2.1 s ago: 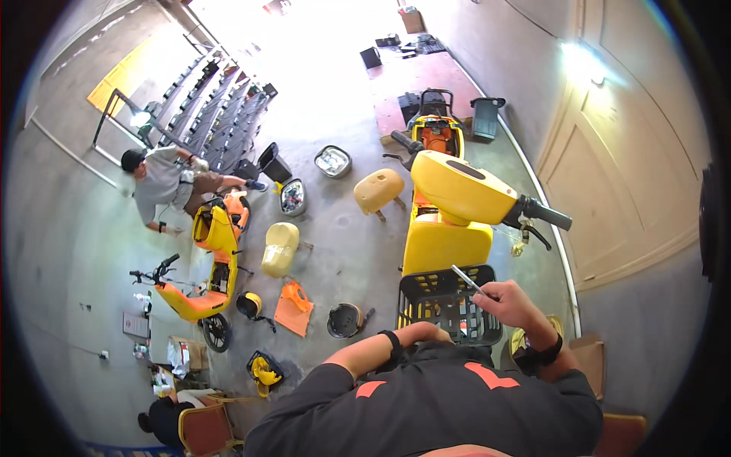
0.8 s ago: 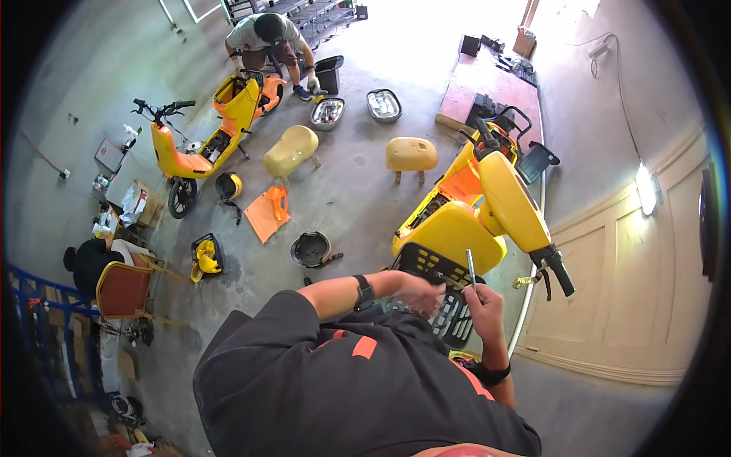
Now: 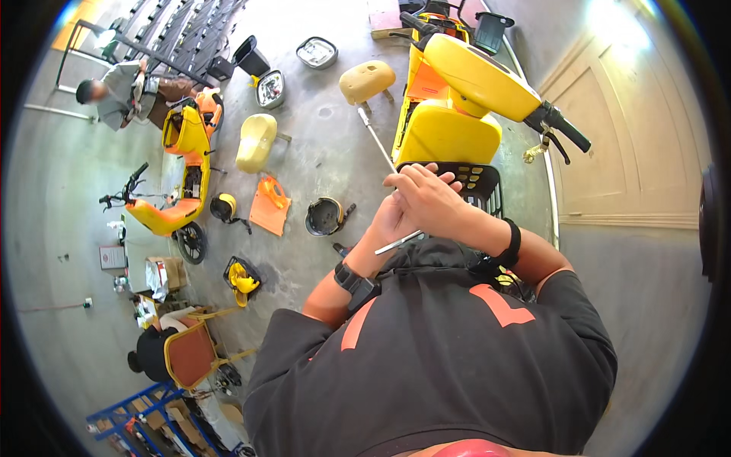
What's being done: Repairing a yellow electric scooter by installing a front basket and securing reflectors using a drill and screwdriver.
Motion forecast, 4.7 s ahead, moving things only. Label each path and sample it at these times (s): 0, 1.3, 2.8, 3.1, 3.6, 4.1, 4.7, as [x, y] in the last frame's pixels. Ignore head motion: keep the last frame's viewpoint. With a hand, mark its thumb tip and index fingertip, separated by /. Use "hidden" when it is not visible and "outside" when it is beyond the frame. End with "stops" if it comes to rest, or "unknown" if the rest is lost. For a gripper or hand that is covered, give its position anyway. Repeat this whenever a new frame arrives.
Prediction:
black plastic scooter basket: [466, 197] [466, 197] [447, 207] [447, 206] [441, 215] [441, 209] [440, 205]
metal T-handle socket wrench: [387, 163] [381, 192] [406, 193] [410, 196] [394, 216] [394, 198] [397, 190]
small metal bolt: hidden [434, 189] [443, 176] [444, 177] [439, 185] [439, 176] hidden
left hand: [415, 179]/[433, 167] [396, 200]/[403, 193] [398, 215]/[394, 219] [401, 218]/[392, 222] [393, 231]/[389, 232] [394, 220]/[389, 220] [394, 212]/[389, 216]
right hand: [402, 195]/[394, 182] [440, 186]/[441, 183] [444, 172]/[449, 172] [447, 171]/[448, 177] [441, 185]/[443, 188] [442, 175]/[445, 181] [441, 175]/[444, 181]

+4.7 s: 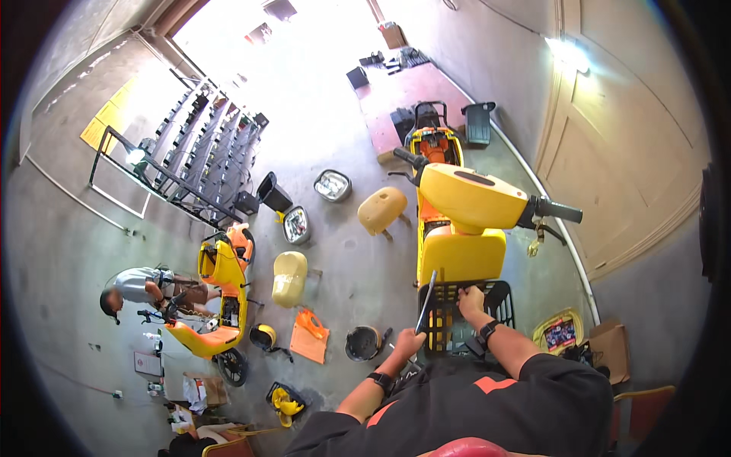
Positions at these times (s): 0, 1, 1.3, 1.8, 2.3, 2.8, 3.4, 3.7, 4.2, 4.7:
right hand: [461, 289]/[464, 293] [459, 282]/[460, 280] [459, 279]/[455, 278] [461, 280]/[461, 282] [461, 280]/[455, 282] [461, 284]/[452, 286] [462, 276]/[460, 277] stops

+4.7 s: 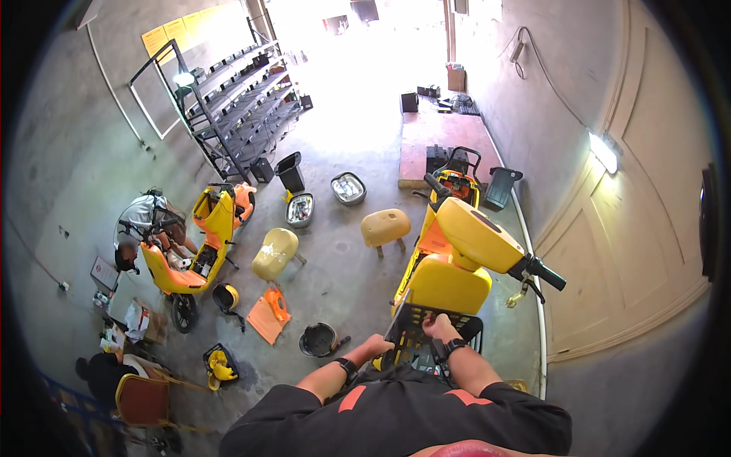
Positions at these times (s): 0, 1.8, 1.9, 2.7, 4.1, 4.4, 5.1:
right hand: [435, 315]/[433, 312] [434, 314]/[432, 312] [428, 316]/[426, 314] [433, 315]/[429, 312] [433, 316]/[431, 312] [433, 313]/[432, 314] [476, 356]/[479, 361]

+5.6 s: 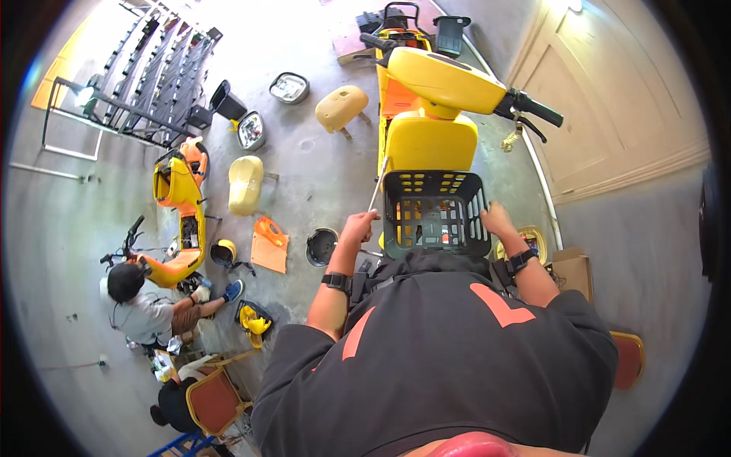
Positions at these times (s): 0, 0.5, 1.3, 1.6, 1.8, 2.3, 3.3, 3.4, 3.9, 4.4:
metal T-handle socket wrench: [373, 199] [359, 186] [322, 194] [374, 211] [379, 206] [373, 207] [384, 206] [384, 207] [382, 203] [384, 200]
small metal bolt: hidden hidden [457, 165] [438, 188] [434, 188] [430, 188] [436, 183] [435, 183] stops
left hand: [374, 211]/[377, 220] [372, 190]/[388, 174] [344, 208]/[351, 200] [377, 227]/[381, 225] [382, 223]/[386, 226] [383, 220]/[385, 229] [390, 230]/[388, 232] stops
right hand: [481, 209]/[487, 208] [394, 202]/[388, 188] [456, 163]/[448, 172] [441, 181]/[433, 188] [437, 181]/[433, 183] [434, 188]/[433, 184] [436, 180]/[440, 179] [436, 180]/[439, 181] [434, 180]/[432, 184] [436, 180]/[432, 183]

